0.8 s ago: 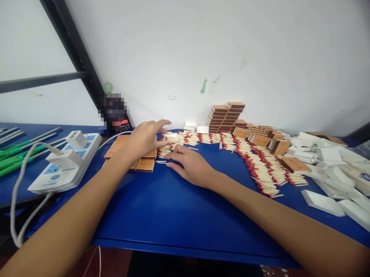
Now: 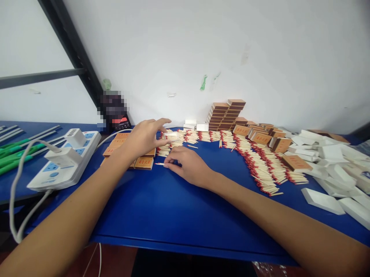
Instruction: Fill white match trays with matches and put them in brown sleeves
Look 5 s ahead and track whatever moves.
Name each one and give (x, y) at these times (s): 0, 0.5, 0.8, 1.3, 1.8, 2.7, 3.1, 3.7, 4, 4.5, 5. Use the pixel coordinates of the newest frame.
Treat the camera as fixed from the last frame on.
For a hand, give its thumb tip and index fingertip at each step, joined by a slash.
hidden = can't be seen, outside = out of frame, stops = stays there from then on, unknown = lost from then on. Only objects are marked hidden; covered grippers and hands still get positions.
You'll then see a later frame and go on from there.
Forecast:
white match tray: (171, 136) (173, 140) (179, 146) (175, 142) (175, 143) (178, 147) (180, 146) (171, 138) stops
red-tipped match: (160, 165) (170, 161) (191, 188) (191, 188) (191, 188) (191, 188) (191, 188) (178, 184) hidden hidden hidden
red-tipped match: (160, 163) (171, 160) (191, 152) (188, 149) (185, 152) (190, 143) (187, 143) hidden hidden hidden hidden
left hand: (168, 141)/(170, 123) (169, 143)/(172, 124) (175, 151)/(180, 131) (171, 146)/(175, 128) (170, 146)/(174, 129) (175, 152)/(180, 133) (178, 151)/(182, 132) (168, 142)/(170, 124) stops
right hand: (166, 164)/(166, 167) (180, 157)/(177, 161) (188, 145)/(188, 147) (191, 150)/(196, 155) (191, 151)/(193, 155) (193, 143)/(193, 145) (188, 149)/(186, 151) (186, 179)/(187, 183) (171, 159)/(170, 161) (167, 158)/(167, 158) (170, 158)/(170, 159)

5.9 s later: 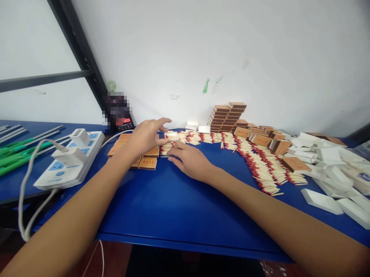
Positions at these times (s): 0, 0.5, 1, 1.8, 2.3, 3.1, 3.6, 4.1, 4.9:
white match tray: (172, 136) (173, 137) (175, 142) (172, 137) (172, 138) (178, 143) (173, 137) stops
small bunch of matches: (165, 157) (165, 158) (180, 146) hidden hidden hidden hidden hidden hidden
left hand: (169, 140)/(172, 123) (170, 141)/(172, 123) (169, 145)/(174, 126) (168, 141)/(171, 124) (169, 142)/(171, 124) (177, 147)/(179, 130) (169, 140)/(171, 124) stops
right hand: (171, 158)/(169, 159) (171, 158)/(170, 160) (182, 146)/(182, 147) (171, 157)/(171, 158) (171, 157)/(171, 159) (187, 139)/(185, 141) (173, 156)/(170, 157) (174, 156)/(171, 156) (175, 157)/(174, 158)

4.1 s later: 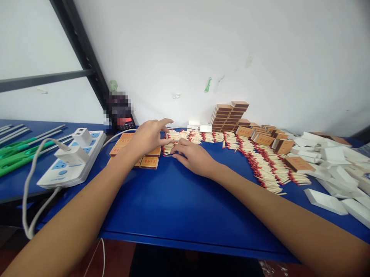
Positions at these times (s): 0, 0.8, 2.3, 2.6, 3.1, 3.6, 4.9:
white match tray: (175, 136) (175, 136) (180, 144) (180, 146) (177, 139) (177, 141) (175, 136)
left hand: (171, 140)/(173, 123) (170, 140)/(173, 123) (181, 148)/(183, 129) (182, 151)/(186, 132) (172, 142)/(175, 125) (174, 144)/(177, 127) (170, 139)/(174, 121)
right hand: (175, 155)/(172, 155) (177, 156)/(175, 157) (187, 144)/(185, 146) (186, 145)/(185, 145) (177, 157)/(177, 158) (186, 144)/(185, 146) (175, 154)/(175, 155)

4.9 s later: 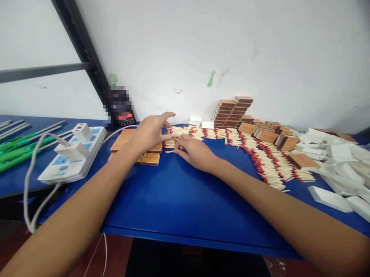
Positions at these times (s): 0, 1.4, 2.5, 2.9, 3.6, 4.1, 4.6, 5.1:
white match tray: (176, 132) (174, 133) (178, 137) (180, 138) (178, 134) (194, 152) (198, 157) (199, 156)
left hand: (171, 136)/(175, 117) (171, 135)/(173, 118) (174, 141)/(177, 122) (178, 143)/(180, 123) (175, 137)/(177, 121) (191, 155)/(197, 140) (197, 163)/(197, 150) (197, 162)/(195, 155)
right hand: (176, 151)/(176, 152) (177, 151)/(174, 153) (187, 137)/(187, 139) (186, 140)/(185, 141) (191, 136)/(188, 137) (240, 113)/(238, 115) (267, 136)/(271, 134) (268, 137)/(268, 132)

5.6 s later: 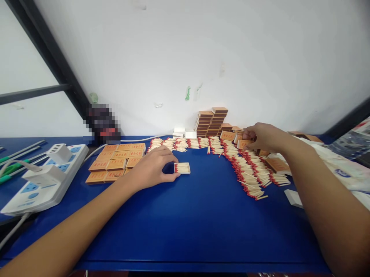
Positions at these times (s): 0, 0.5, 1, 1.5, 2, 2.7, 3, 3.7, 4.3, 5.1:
white match tray: (182, 168) (182, 167) (182, 168) (176, 160) (180, 165) (180, 160) (179, 158) (178, 161) (172, 160) hidden
brown matchbox sleeve: (244, 144) (245, 144) (245, 145) (203, 167) (196, 164) (195, 160) (195, 158) (192, 158) (177, 156) (115, 160)
left hand: (179, 174)/(178, 167) (178, 173)/(177, 167) (180, 174)/(178, 168) (174, 166)/(171, 159) (176, 170)/(175, 163) (177, 165)/(175, 159) (175, 163)/(174, 156) (177, 167)/(176, 159) (181, 168)/(176, 151) (108, 161)/(108, 152)
right hand: (249, 147)/(247, 141) (249, 149)/(248, 142) (249, 149)/(250, 143) (203, 164)/(202, 162) (194, 172)/(196, 164) (192, 169)/(195, 160) (192, 168)/(195, 159) (190, 167)/(192, 157) (180, 163)/(171, 149) (194, 153)/(187, 151)

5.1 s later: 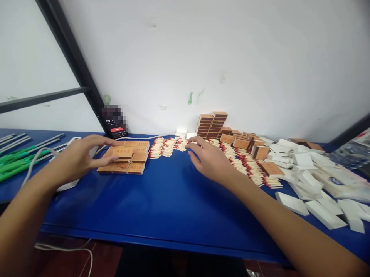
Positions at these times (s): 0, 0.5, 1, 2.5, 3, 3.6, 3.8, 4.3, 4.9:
brown matchbox sleeve: (123, 153) (107, 161) (105, 165) hidden hidden (107, 165) (105, 165) (104, 165) (102, 165)
left hand: (117, 153)/(117, 146) (101, 163)/(105, 160) (95, 167)/(100, 157) (126, 156)/(126, 152) (141, 165)/(148, 158) (116, 167)/(116, 149) (113, 167)/(113, 152) (153, 153)/(153, 149) (173, 155)/(172, 157)
right hand: (192, 152)/(186, 150) (192, 151)/(187, 151) (192, 152)/(188, 151) (191, 153)/(188, 153) (191, 153)/(187, 153) (192, 154)/(187, 154) (191, 154)/(188, 154) (205, 144)/(202, 146) (207, 138)/(206, 141)

